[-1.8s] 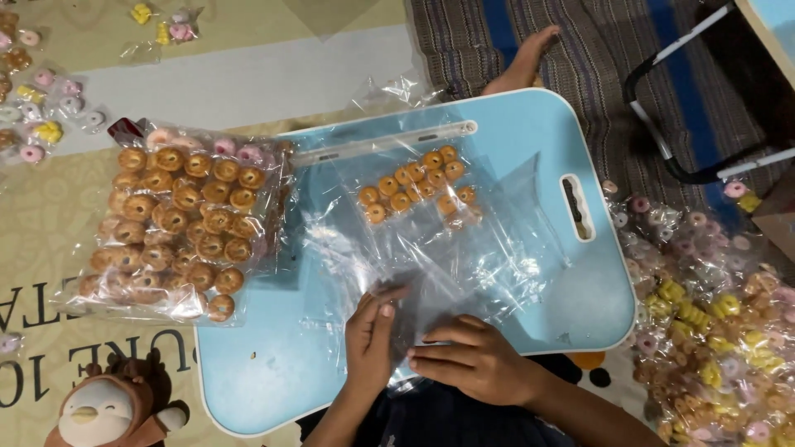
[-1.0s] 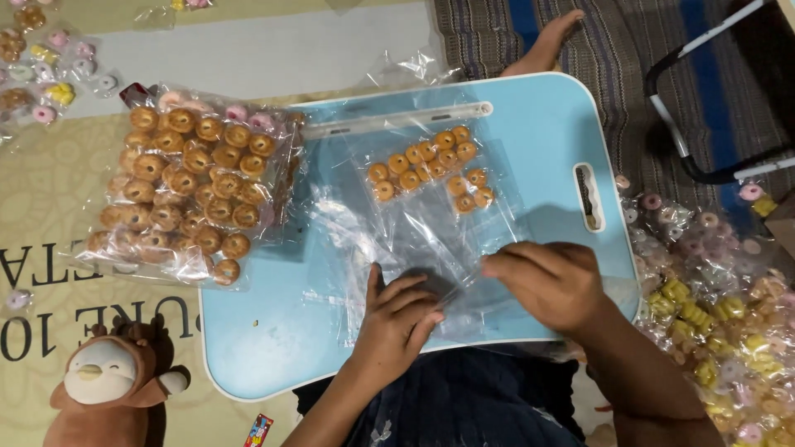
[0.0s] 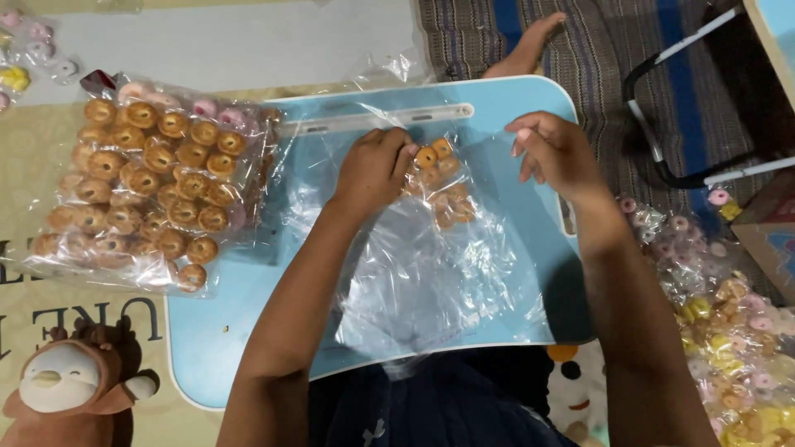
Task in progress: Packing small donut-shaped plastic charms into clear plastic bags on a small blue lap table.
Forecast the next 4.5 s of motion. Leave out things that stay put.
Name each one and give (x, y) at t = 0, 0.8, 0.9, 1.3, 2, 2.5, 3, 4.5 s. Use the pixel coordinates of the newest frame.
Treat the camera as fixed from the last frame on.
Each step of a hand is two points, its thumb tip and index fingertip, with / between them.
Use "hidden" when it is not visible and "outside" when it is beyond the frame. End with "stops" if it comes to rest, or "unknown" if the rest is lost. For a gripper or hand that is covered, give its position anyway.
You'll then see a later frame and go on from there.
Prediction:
clear bag partly filled with donut charms: (416, 230) (413, 240) (410, 242) (411, 237) (411, 244) (408, 248) (411, 243) (383, 245)
empty clear plastic bag: (484, 205) (470, 150) (471, 152) (474, 184) (478, 204) (478, 223) (490, 227) (487, 222)
left hand: (413, 147)/(406, 151) (401, 157)/(404, 171) (400, 154)/(403, 172) (401, 155)/(402, 172) (391, 153)/(398, 167) (394, 150)/(398, 150) (434, 188)/(424, 163) (315, 219)/(345, 203)
right hand: (523, 132)/(513, 129) (507, 71)/(501, 55) (520, 71)/(512, 53) (476, 105)/(473, 64) (457, 210)/(440, 155) (454, 224)/(438, 187) (491, 245)/(484, 207) (380, 335)/(367, 290)

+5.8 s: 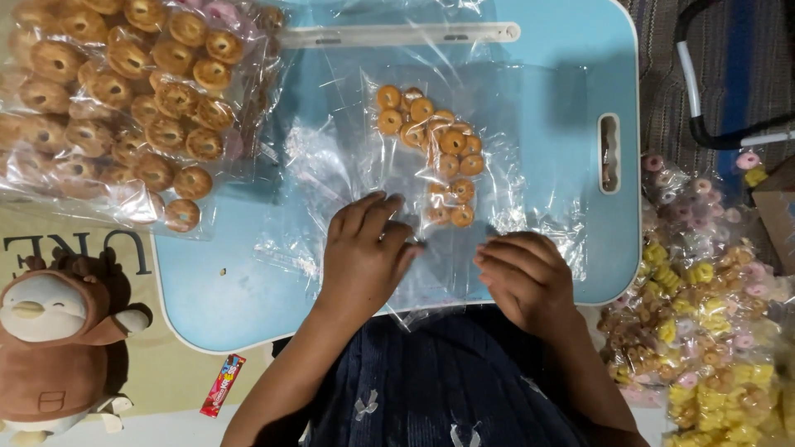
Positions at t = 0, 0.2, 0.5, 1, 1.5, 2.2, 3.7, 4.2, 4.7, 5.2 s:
clear bag partly filled with donut charms: (429, 199) (431, 199) (432, 204) (434, 198) (445, 187) stops
small packet of brown donut charms: (451, 204) (451, 204) (451, 204) (452, 187) hidden hidden hidden hidden (465, 192) (499, 154)
left hand: (423, 251)/(410, 232) (430, 258)/(417, 245) (438, 260)/(425, 255) (462, 261)/(447, 260) (458, 288)/(464, 227) (433, 272)/(461, 227) (451, 279)/(465, 230) (452, 278)/(466, 231) (455, 276)/(444, 215) (449, 280)/(456, 225)
right hand: (477, 275)/(473, 260) (474, 293)/(464, 281) (443, 335)/(434, 306) (430, 235)/(433, 188) (444, 215)/(458, 157) (409, 211)/(395, 170) (424, 203)/(433, 151) (401, 206)/(396, 163) (454, 259)/(458, 223) (454, 230)/(473, 178)

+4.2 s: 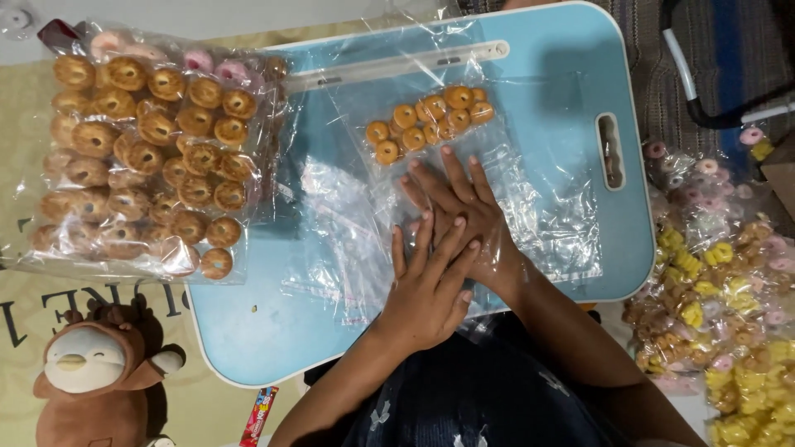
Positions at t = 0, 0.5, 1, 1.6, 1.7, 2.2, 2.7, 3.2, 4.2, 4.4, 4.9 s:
small packet of brown donut charms: hidden (473, 202) (501, 162) (496, 166) stops
small packet of brown donut charms: hidden hidden hidden hidden hidden hidden hidden (562, 334) (448, 178) (451, 176) (455, 176)
left hand: (471, 286)/(479, 239) (473, 283)/(456, 227) (468, 287)/(469, 234) (470, 312)/(445, 242) (474, 316)/(454, 246) (477, 314)/(460, 244) (468, 294)/(480, 249) (472, 277)/(484, 248) (466, 275)/(477, 231) (458, 278)/(465, 232) (457, 291)/(458, 239)
right hand: (413, 221)/(403, 181) (470, 265)/(470, 230) (467, 237)/(480, 185) (652, 258)/(640, 259) (661, 247)/(668, 241) (756, 279)/(739, 271) (694, 300)/(705, 299) (580, 313)/(572, 302) (467, 242)/(460, 200) (469, 238)/(462, 188) (706, 256)/(713, 271)

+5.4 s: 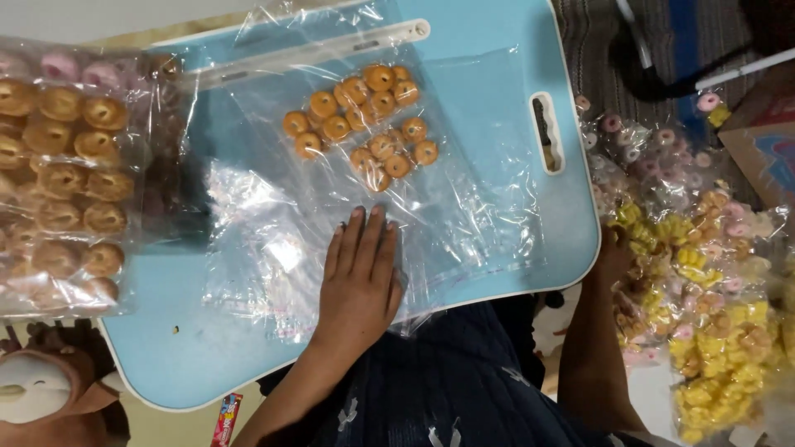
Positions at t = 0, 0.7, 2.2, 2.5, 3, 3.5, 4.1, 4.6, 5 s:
small packet of yellow charms: hidden hidden (491, 157) (491, 157) (491, 157) (599, 180) hidden hidden hidden
small packet of yellow and pastel charms: hidden hidden (521, 203) (579, 202) hidden hidden hidden hidden hidden
left hand: (395, 263)/(395, 223) (403, 270)/(391, 222) (410, 271)/(394, 224) (412, 277)/(393, 225) (412, 274)/(392, 220) (392, 273)/(372, 226) (388, 271)/(377, 217) (379, 261)/(373, 208) (383, 266)/(383, 218)
right hand: (605, 227)/(610, 222) (604, 228)/(623, 221) (534, 189)/(522, 169) (584, 201)/(586, 178) (587, 232)/(606, 184) (611, 200)/(618, 180) (602, 185)/(616, 157) (634, 188)/(638, 176) (696, 196)/(743, 206)

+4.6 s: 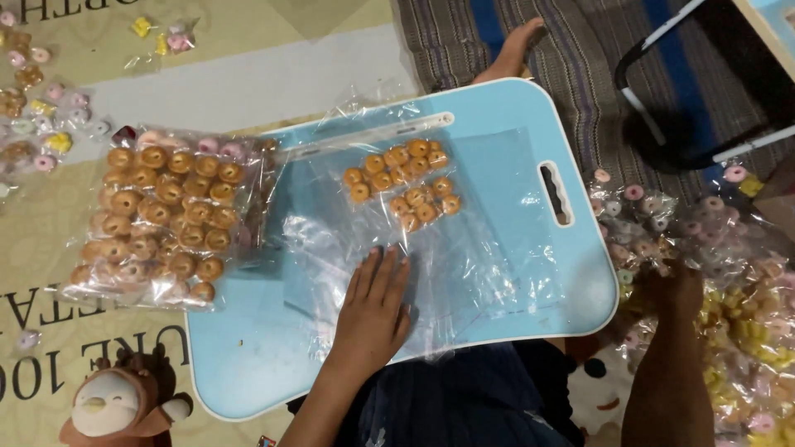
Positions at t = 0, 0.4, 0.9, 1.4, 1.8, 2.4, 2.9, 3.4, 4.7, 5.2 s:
clear bag partly filled with donut charms: (416, 230) (416, 230) (416, 230) (416, 230) (416, 230) (416, 230) (416, 230) (416, 230) (402, 234) (393, 241)
small packet of brown donut charms: hidden (730, 297) (462, 270) (434, 279) (435, 284) (442, 284) (440, 287) (449, 330) (445, 289) (389, 229)
left hand: (408, 309)/(405, 262) (411, 315)/(412, 271) (418, 306)/(422, 268) (409, 310)/(414, 252) (414, 305)/(417, 257) (419, 313)/(418, 268) (422, 309)/(418, 268) (422, 311)/(424, 282) (409, 305)/(402, 309) (408, 307)/(400, 310)
right hand: (666, 271)/(669, 260) (728, 277)/(781, 287) (469, 278)/(459, 279) (453, 289)/(431, 279) (453, 284)/(434, 285) (461, 296)/(445, 287) (460, 299)/(451, 291) (474, 334)/(461, 325) (469, 307)/(456, 290) (407, 284)/(398, 237)

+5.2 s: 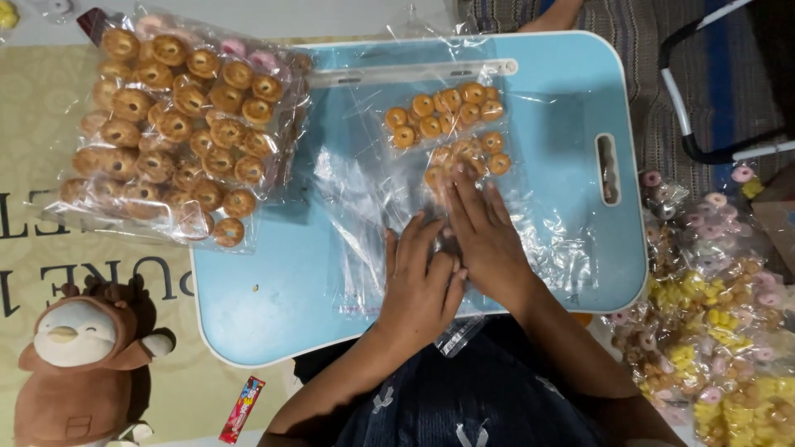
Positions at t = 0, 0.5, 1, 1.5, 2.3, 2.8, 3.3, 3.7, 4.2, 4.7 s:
clear bag partly filled with donut charms: (457, 192) (459, 187) (460, 183) (480, 189) (480, 189) (480, 189) (480, 189) (479, 193) (471, 190) (462, 191)
small packet of brown donut charms: (447, 178) (443, 177) (441, 165) (466, 164) (452, 172) stops
small packet of brown donut charms: hidden hidden hidden hidden hidden hidden (751, 328) (516, 313) (486, 238) (454, 192)
left hand: (466, 266)/(453, 268) (467, 270)/(455, 272) (465, 270)/(454, 274) (475, 275)/(465, 273) (457, 294)/(443, 261) (462, 297)/(448, 265) (473, 297)/(468, 293) (482, 282)/(473, 286) (477, 278)/(468, 284) (476, 278)/(465, 281)
right hand: (448, 238)/(450, 187) (452, 236)/(440, 193) (445, 229)/(436, 180) (456, 232)/(459, 181) (614, 329)/(640, 315) (661, 319)/(676, 319) (756, 339)/(786, 345) (552, 316)/(531, 300) (511, 269)/(503, 232) (466, 249)/(471, 198)

